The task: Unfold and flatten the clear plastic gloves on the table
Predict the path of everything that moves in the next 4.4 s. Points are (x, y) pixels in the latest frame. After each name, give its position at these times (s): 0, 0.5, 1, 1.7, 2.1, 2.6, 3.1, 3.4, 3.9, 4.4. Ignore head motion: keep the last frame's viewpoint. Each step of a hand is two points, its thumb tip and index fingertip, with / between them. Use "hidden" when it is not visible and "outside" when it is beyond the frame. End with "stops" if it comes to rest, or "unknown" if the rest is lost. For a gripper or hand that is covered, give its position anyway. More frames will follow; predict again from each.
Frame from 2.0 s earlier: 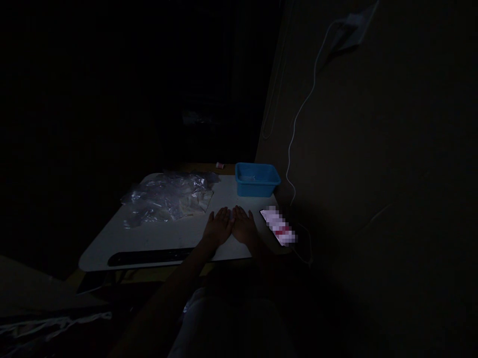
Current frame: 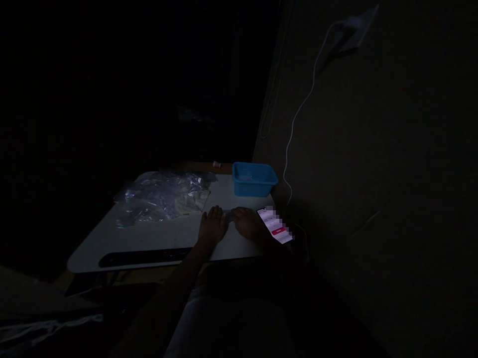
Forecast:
folded clear plastic glove: (227, 216) (219, 210) (226, 217) (226, 216) (224, 217) (228, 218) (225, 217) (226, 218) (227, 218) (223, 217)
left hand: (225, 217)/(223, 211) (194, 205)/(204, 196) (217, 212)/(220, 203) (223, 225)/(226, 212) (221, 223)/(220, 210) (228, 225)/(230, 215) (224, 223)/(222, 211) (227, 225)/(226, 215) (228, 225)/(229, 214) (225, 222)/(217, 211)
right hand: (234, 221)/(229, 219) (234, 212)/(226, 208) (233, 215)/(229, 206) (224, 224)/(226, 212) stops

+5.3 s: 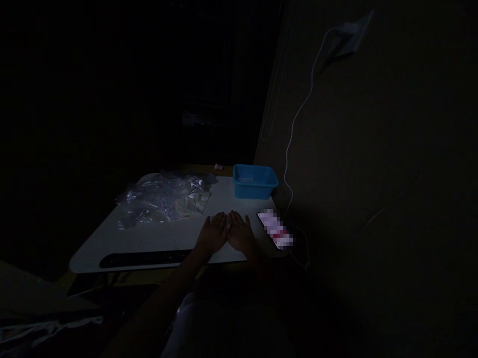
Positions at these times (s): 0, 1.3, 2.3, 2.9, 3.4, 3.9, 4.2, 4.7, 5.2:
left hand: (228, 227)/(228, 217) (221, 226)/(217, 213) (223, 226)/(221, 213) (223, 227)/(221, 213) (223, 226)/(221, 213) (223, 226)/(221, 213) (220, 222)/(216, 209) (214, 218)/(212, 206) (227, 229)/(231, 216)
right hand: (228, 228)/(228, 214) (229, 225)/(231, 211) (231, 217)/(231, 219) (232, 213)/(234, 218) (236, 216)/(233, 217) (234, 216)/(234, 219) (237, 206)/(236, 208) (241, 225)/(234, 221) (226, 224)/(225, 215)

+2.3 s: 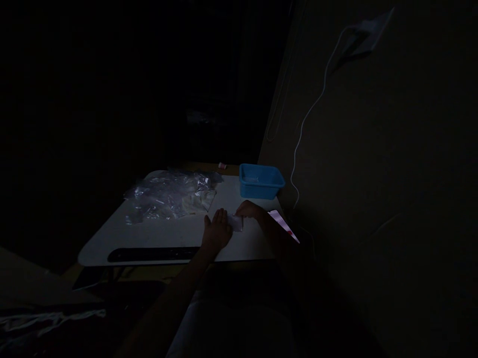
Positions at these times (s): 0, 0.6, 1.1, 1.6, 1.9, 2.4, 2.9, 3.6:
folded clear plastic glove: (235, 223) (234, 222) (234, 222) (235, 221) (235, 211) (235, 219) (232, 216) (237, 218)
left hand: (229, 225)/(226, 211) (229, 225)/(227, 212) (229, 225)/(227, 211) (229, 225)/(227, 212) (226, 220)/(222, 207) (221, 216)/(219, 204) (233, 227)/(236, 215) (229, 221)/(230, 210)
right hand: (237, 216)/(237, 218) (238, 212)/(240, 217) (242, 215)/(239, 216) (239, 215)/(240, 218) (244, 205)/(242, 207) (247, 224)/(240, 220) (232, 223)/(230, 213) (246, 212)/(245, 206)

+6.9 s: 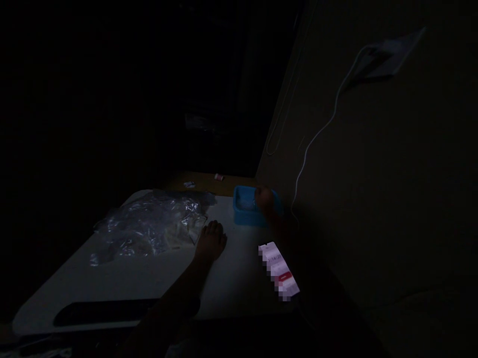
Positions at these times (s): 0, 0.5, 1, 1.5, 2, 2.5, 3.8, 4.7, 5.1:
clear plastic glove: hidden hidden hidden (191, 214) (202, 221) (210, 264) (220, 261) (221, 261) (224, 259)
left hand: (224, 235)/(222, 227) (217, 242)/(219, 233) (196, 250)/(194, 240) (193, 247)/(191, 244) (194, 247)/(192, 244) (197, 248)/(202, 244) (200, 231)/(201, 228) (216, 284)/(222, 271) (222, 292)/(220, 267)
right hand: (247, 194)/(249, 189) (234, 251)/(232, 240) (235, 256)/(234, 245) (201, 223)/(194, 210) (221, 222)/(213, 217) (230, 280)/(219, 272) (247, 232)/(245, 229) (236, 299)/(228, 291) (241, 283)/(242, 268)

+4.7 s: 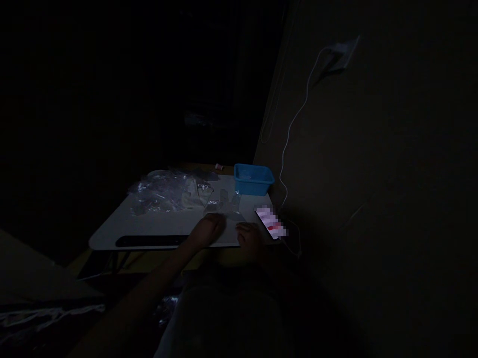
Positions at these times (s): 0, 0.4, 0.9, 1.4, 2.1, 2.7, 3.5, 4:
left hand: (223, 224)/(227, 219) (228, 233)/(225, 219) (227, 233)/(225, 220) (222, 236)/(219, 222) (234, 236)/(231, 223) (224, 225)/(219, 216) (211, 220)/(210, 214) (220, 223)/(219, 215)
right hand: (238, 234)/(232, 231) (242, 226)/(242, 219) (230, 231)/(230, 219) (237, 222)/(239, 212) (235, 222)/(234, 211) (237, 223)/(238, 213) stops

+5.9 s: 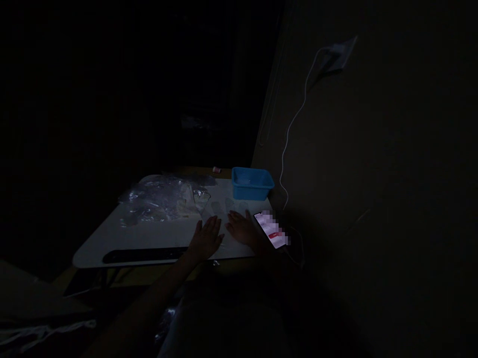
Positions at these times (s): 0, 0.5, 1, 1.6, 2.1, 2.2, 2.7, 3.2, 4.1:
right hand: (227, 224)/(227, 216) (222, 206)/(224, 202) (232, 219)/(232, 213) (234, 221)/(233, 221) (235, 207)/(234, 209) (238, 204)/(236, 206) (247, 234)/(242, 225) (252, 227)/(250, 228) (236, 223)/(236, 209)

